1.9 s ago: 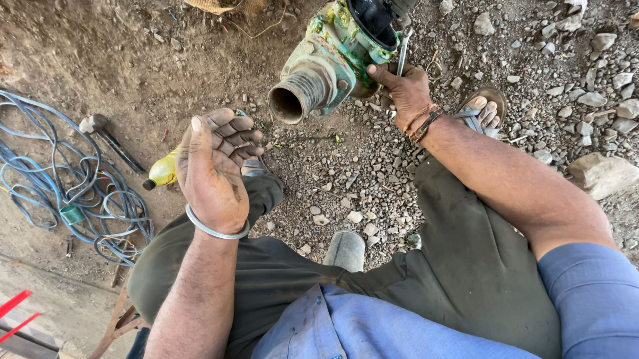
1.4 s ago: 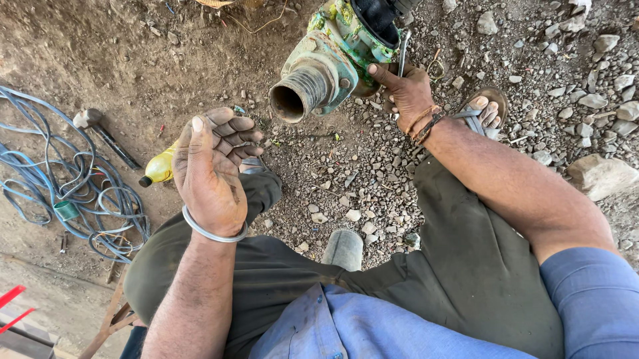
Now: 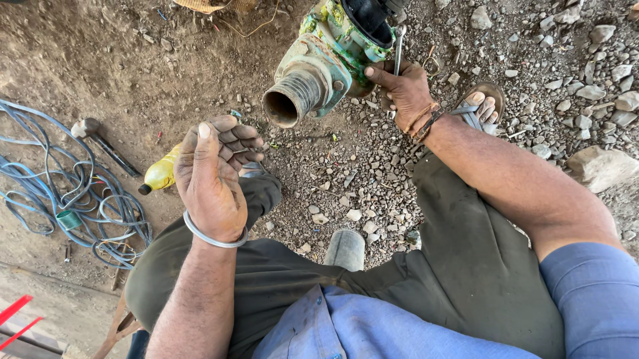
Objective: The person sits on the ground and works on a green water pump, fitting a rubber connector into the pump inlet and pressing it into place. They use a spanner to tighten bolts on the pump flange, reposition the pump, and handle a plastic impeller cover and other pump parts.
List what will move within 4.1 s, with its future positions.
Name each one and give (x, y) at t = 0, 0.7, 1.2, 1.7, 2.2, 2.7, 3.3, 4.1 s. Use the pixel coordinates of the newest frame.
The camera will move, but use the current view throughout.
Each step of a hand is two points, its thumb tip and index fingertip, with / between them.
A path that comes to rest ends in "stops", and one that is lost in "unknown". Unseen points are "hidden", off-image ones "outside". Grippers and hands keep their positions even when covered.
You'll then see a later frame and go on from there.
silver metal spanner: (397, 64) (393, 66) (392, 68) (394, 74) (395, 74) (391, 75) (413, 64) (415, 62)
left hand: (201, 131)/(228, 125) (218, 128)/(244, 123) (218, 128)/(245, 125) (226, 130)/(249, 126) (235, 131)/(257, 127) (304, 160)/(311, 153) (367, 195)/(358, 184) (335, 162)/(338, 179)
right hand: (368, 70)/(374, 74) (366, 72)/(370, 73) (366, 73)/(371, 73) (366, 73)/(371, 74) (367, 73)/(370, 74) (369, 71)/(369, 72) (389, 61)/(388, 65) (413, 84)/(412, 84)

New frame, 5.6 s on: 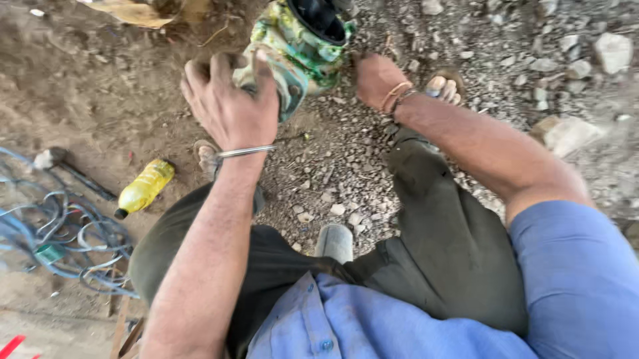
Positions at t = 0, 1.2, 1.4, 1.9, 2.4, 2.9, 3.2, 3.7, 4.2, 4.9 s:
silver metal spanner: (353, 57) hidden hidden (423, 54) (364, 58) (355, 46) (356, 49) (352, 51) (347, 53) (347, 53)
left hand: (258, 62)/(242, 69) (271, 81)/(257, 61) (276, 78)/(258, 57) (276, 83)/(253, 59) (258, 76)/(254, 70) (248, 81)/(248, 77) (244, 80)/(248, 78) (245, 82)/(246, 72) (241, 80)/(229, 72) (240, 75)/(230, 62)
right hand: (361, 79)/(367, 78) (371, 82)/(377, 77) (353, 89)/(378, 60) (357, 89)/(384, 33) (359, 95)/(380, 46) (373, 58)/(373, 48) (371, 71)/(373, 65) (356, 78)/(356, 78) (368, 74)/(358, 46) (356, 78)/(359, 80)

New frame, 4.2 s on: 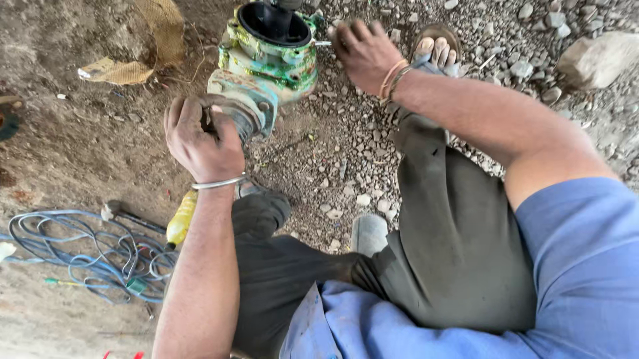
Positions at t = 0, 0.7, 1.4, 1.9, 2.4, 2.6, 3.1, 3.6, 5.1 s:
silver metal spanner: (324, 44) (324, 45) (323, 46) (329, 30) (325, 36) (323, 38) (319, 43) (339, 5) (329, 59)
right hand: (352, 59)/(333, 33) (340, 67)/(345, 67) (344, 62)/(329, 33) (351, 48)/(356, 53) (333, 65)/(334, 62) (343, 58)/(339, 48) (339, 58)/(343, 42) (362, 15)/(361, 16) (358, 87)/(340, 63)

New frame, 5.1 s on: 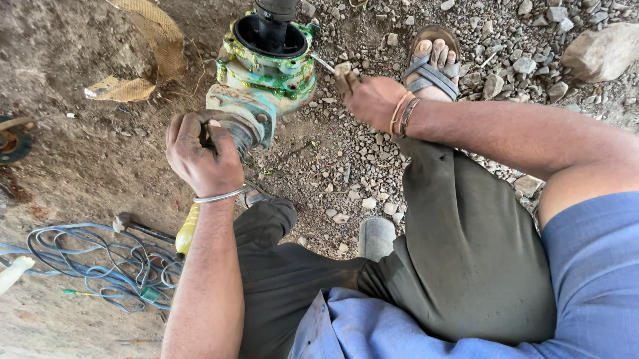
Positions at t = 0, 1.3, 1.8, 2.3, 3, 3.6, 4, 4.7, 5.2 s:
silver metal spanner: (327, 67) hidden (339, 46) (324, 30) stops
left hand: (212, 124)/(200, 120) (214, 125)/(215, 123) (215, 125)/(208, 119) (214, 125)/(211, 122) (215, 125)/(208, 121) (215, 123)/(201, 113) (217, 128)/(217, 125) stops
right hand: (358, 93)/(338, 70) (328, 54)/(340, 60) (324, 44)/(323, 46) (312, 47)/(312, 46) stops

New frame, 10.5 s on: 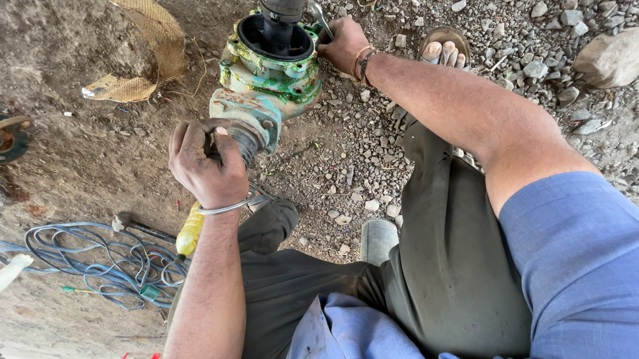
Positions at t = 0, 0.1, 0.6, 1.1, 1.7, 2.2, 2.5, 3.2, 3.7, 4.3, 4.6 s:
silver metal spanner: (326, 29) (324, 27) (324, 28) (325, 29) (325, 29) (325, 27) (326, 27) (326, 27) (329, 20) (368, 40) (327, 104)
left hand: (222, 132)/(223, 131) (221, 133)/(224, 130) (221, 132)/(221, 135) (221, 132)/(222, 130) (220, 133)/(223, 129) (221, 132)/(220, 131) (222, 133)/(223, 132) (223, 132)/(222, 130) (222, 133)/(222, 130) (254, 116)/(231, 108) (270, 76)/(313, 77)
right hand: (315, 50)/(313, 46) (316, 51)/(313, 46) (315, 52)/(313, 46) (316, 52)/(313, 48) (317, 50)/(314, 46) (314, 53)/(317, 48) (316, 52)/(316, 47) (317, 51)/(318, 49) (320, 42)/(316, 35) (349, 89)/(345, 62) (348, 122)/(315, 96)

